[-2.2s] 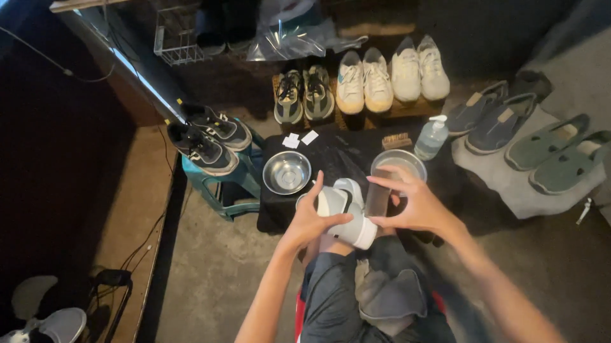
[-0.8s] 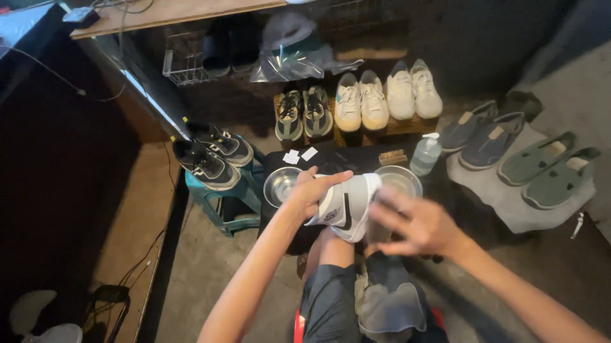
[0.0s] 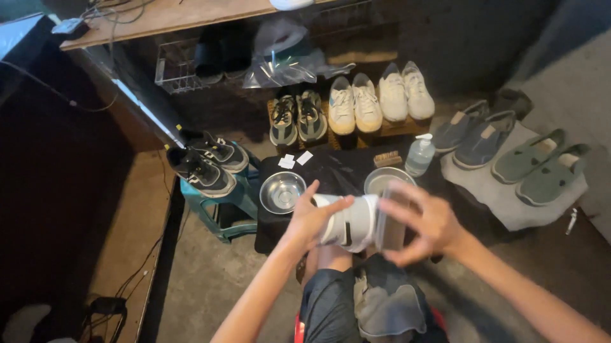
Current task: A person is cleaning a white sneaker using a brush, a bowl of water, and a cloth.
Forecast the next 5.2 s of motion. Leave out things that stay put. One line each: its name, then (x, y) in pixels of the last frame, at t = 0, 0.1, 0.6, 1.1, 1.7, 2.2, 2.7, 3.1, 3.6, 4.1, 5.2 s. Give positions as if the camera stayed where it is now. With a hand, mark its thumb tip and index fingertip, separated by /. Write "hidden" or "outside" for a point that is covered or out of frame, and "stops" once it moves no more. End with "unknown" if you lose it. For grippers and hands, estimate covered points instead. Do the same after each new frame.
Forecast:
white and grey sneaker with black swoosh: (347, 222) (352, 232) (350, 231) (346, 232) (349, 235) (347, 235) (346, 241) (350, 248) (345, 249) (344, 235) (337, 250)
dark rectangular shoe brush: (391, 219) (387, 262) (386, 265) (389, 246) (383, 270) (383, 266) (394, 245) (389, 284) (390, 290) (376, 261) (376, 260)
left hand: (355, 200)/(318, 181) (355, 212)/(321, 187) (350, 212)/(321, 188) (351, 215)/(321, 186) (351, 218)/(329, 192) (348, 222)/(331, 195) (349, 231)/(328, 202) (355, 242)/(326, 208) (357, 250)/(322, 211) (348, 220)/(314, 196) (345, 276)/(320, 230)
right hand: (385, 251)/(379, 213) (389, 296)/(371, 252) (389, 300)/(371, 259) (390, 279)/(391, 285) (388, 298)/(370, 275) (383, 273)/(374, 253) (384, 273)/(385, 229) (406, 327)/(371, 276) (389, 334)/(362, 271) (383, 287)/(371, 275) (379, 282)/(363, 241)

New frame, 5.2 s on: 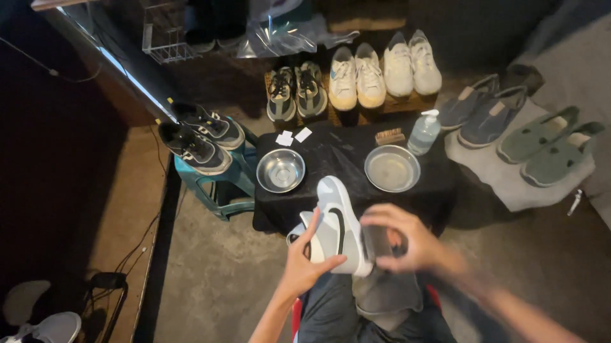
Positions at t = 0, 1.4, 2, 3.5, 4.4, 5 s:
dark rectangular shoe brush: (376, 242) (360, 192) (362, 195) (358, 191) (360, 192) (357, 177)
left hand: (344, 258)/(318, 211) (331, 240)/(319, 221) (330, 244)/(319, 225) (332, 240)/(313, 214) (334, 241)/(310, 215) (330, 237)/(306, 211)
right hand: (378, 264)/(363, 223) (357, 210)/(353, 174) (360, 210)/(350, 178) (355, 201)/(349, 174) (356, 209)/(348, 173) (351, 189)/(349, 166)

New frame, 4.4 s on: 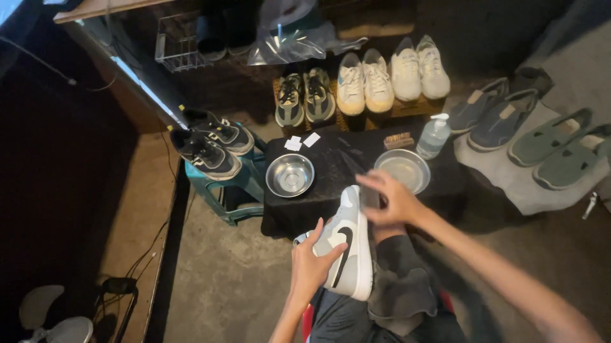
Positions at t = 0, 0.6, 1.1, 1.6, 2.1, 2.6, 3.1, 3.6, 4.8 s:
white and grey sneaker with black swoosh: (345, 247) (342, 245) (341, 246) (342, 246) (341, 243) (343, 243) (344, 240) (342, 238) (345, 227)
dark rectangular shoe brush: (369, 196) (367, 181) (368, 215) (372, 186) (370, 216) (371, 238) (375, 236) (379, 289) (396, 259)
left hand: (344, 245)/(320, 219) (340, 241)/(316, 215) (341, 242)/(318, 217) (340, 242)/(317, 218) (339, 238)/(315, 214) (341, 239)/(319, 215) (342, 235)/(323, 213) (347, 240)/(320, 212) (346, 220)/(323, 203)
right hand: (366, 213)/(357, 177) (360, 193)/(358, 170) (364, 235)/(356, 198) (363, 197)/(365, 171) (363, 234)/(359, 197) (367, 258)/(359, 221) (368, 254)/(362, 218) (372, 318)/(358, 265) (389, 291)/(386, 246)

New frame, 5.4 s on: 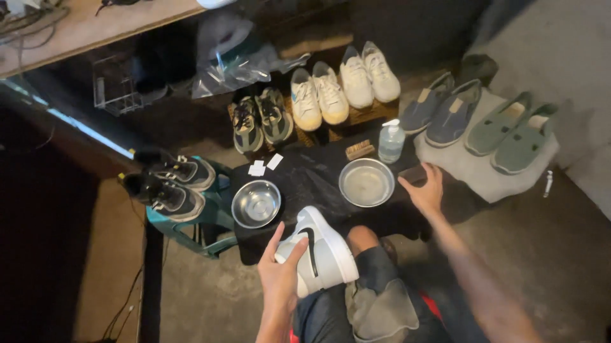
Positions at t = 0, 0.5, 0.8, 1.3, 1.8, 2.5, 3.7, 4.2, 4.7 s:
white and grey sneaker with black swoosh: (318, 254) (317, 249) (315, 248) (315, 259) (315, 250) (311, 245) (313, 264) (326, 280) (324, 286)
grey cleaning cloth: (381, 309) (381, 309) (381, 309) (382, 292) (334, 235) (401, 225) (360, 255) (334, 218) (322, 207)
left hand: (307, 240)/(284, 224) (303, 234)/(285, 219) (299, 232)/(280, 217) (296, 240)/(274, 224) (309, 230)/(284, 220) (283, 236)/(268, 228) (321, 273)/(291, 243) (319, 285)/(294, 252) (316, 292)/(291, 257)
right hand: (401, 178)/(422, 162) (401, 201)/(432, 174) (384, 283)/(377, 253) (401, 280)/(394, 261) (338, 252)/(341, 234) (419, 247)/(415, 251) (377, 259)/(383, 246) (326, 225)/(339, 208) (326, 214)/(331, 207)

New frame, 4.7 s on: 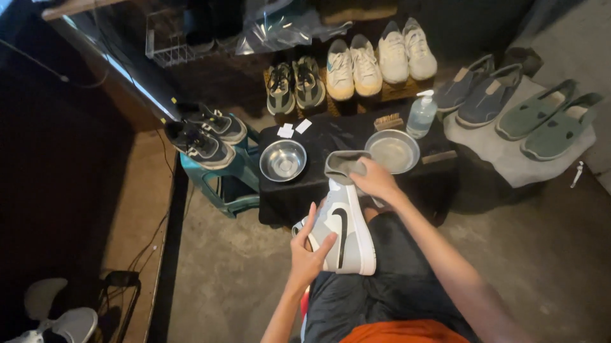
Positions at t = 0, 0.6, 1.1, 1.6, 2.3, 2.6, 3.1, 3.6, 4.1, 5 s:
white and grey sneaker with black swoosh: (342, 232) (340, 234) (337, 231) (336, 232) (335, 228) (335, 225) (337, 205) (342, 198) (340, 187) (331, 165)
grey cleaning cloth: (346, 167) (337, 186) (346, 188) (351, 193) (357, 199) (377, 245) (386, 265) (383, 184) (376, 187) (368, 140)
left hand: (334, 235)/(313, 204) (331, 232)/(312, 203) (327, 231)/(309, 203) (325, 232)/(307, 204) (325, 230)/(305, 204) (328, 226)/(305, 199) (321, 193)/(297, 177) (330, 167)/(303, 163) (359, 204)/(316, 165) (331, 151)/(317, 126)
right hand: (349, 174)/(353, 170) (341, 180)/(337, 172) (345, 181)/(347, 164) (342, 179)/(339, 169) (344, 186)/(339, 176) (357, 223)/(348, 217) (378, 257)/(372, 235) (370, 205)/(375, 180) (369, 181)/(369, 159) (359, 138)/(356, 119)

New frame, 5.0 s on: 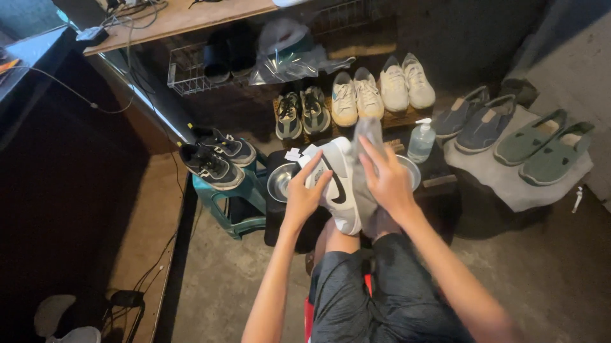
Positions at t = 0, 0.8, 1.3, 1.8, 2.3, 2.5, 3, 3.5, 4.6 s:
white and grey sneaker with black swoosh: (333, 185) (335, 180) (330, 176) (331, 179) (330, 177) (336, 174) (329, 174) (318, 175) (329, 176)
grey cleaning cloth: (368, 162) (371, 197) (355, 184) (368, 191) (359, 198) (363, 222) (368, 215) (357, 221) (355, 182)
left hand: (333, 171)/(321, 149) (331, 163)/(313, 139) (330, 156)/(312, 132) (323, 154)/(307, 133) (325, 152)/(309, 131) (330, 150)/(314, 129) (318, 148)/(302, 133) (301, 152)/(284, 142) (322, 156)/(305, 136)
right hand: (359, 161)/(356, 143) (358, 181)/(360, 159) (345, 179)/(343, 156) (360, 172)/(357, 152) (348, 203)/(349, 181) (354, 229)/(355, 209) (368, 202)/(370, 181) (353, 230)/(345, 219) (346, 185)/(344, 163)

